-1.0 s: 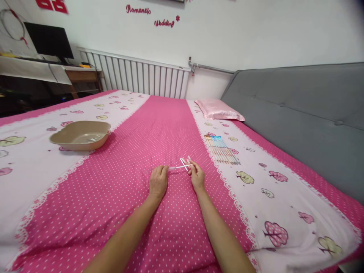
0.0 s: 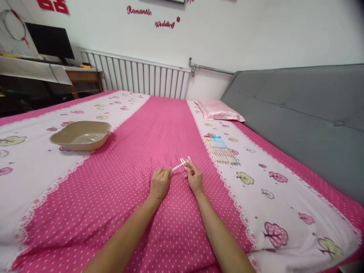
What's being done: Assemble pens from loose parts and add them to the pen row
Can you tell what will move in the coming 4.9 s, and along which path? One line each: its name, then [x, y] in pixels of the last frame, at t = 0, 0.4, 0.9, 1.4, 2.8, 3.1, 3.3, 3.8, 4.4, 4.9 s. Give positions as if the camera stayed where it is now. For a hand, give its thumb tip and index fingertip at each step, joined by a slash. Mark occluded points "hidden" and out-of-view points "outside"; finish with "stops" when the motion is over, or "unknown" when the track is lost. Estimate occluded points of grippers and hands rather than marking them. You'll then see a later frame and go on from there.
translucent lavender pen grip section: [173, 170] [167, 166] [163, 166] [164, 166] [165, 166] [168, 167] stops
white pen refill: [180, 166] [168, 160] [162, 162] [163, 161] [167, 160] [169, 160] [171, 162] [172, 162] [172, 164] hidden
translucent pale pink pen barrel: hidden [189, 166] [189, 165] [188, 163] hidden [195, 159] [189, 154] [181, 148] [178, 150] [174, 155]
right hand: [188, 168]/[186, 161] [202, 167]/[202, 163] [191, 168]/[190, 164] [192, 166]/[191, 165] unknown

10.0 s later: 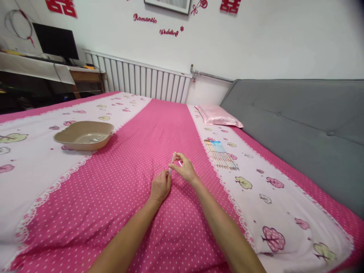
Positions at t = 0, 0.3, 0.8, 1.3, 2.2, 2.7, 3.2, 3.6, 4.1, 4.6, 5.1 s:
right hand: [170, 164]/[172, 156] [173, 163]/[172, 152] [169, 163]/[171, 162] [171, 163]/[171, 154] [176, 158]/[173, 150] [172, 158]/[174, 156] [173, 160]/[171, 155] [172, 160]/[173, 157] [173, 159]/[171, 155] [171, 161]/[171, 158] [170, 161]/[169, 159]

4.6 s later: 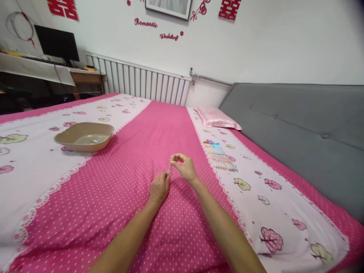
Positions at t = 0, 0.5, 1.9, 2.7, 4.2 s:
translucent lavender pen grip section: [168, 172] [169, 173] [164, 167] [172, 167] [237, 165]
translucent pale pink pen barrel: [171, 162] [170, 161] [163, 156] [165, 153] [233, 157]
right hand: [171, 162]/[171, 160] [171, 162]/[170, 160] [166, 170]/[167, 162] [174, 172]/[173, 168] [241, 168]/[239, 165]

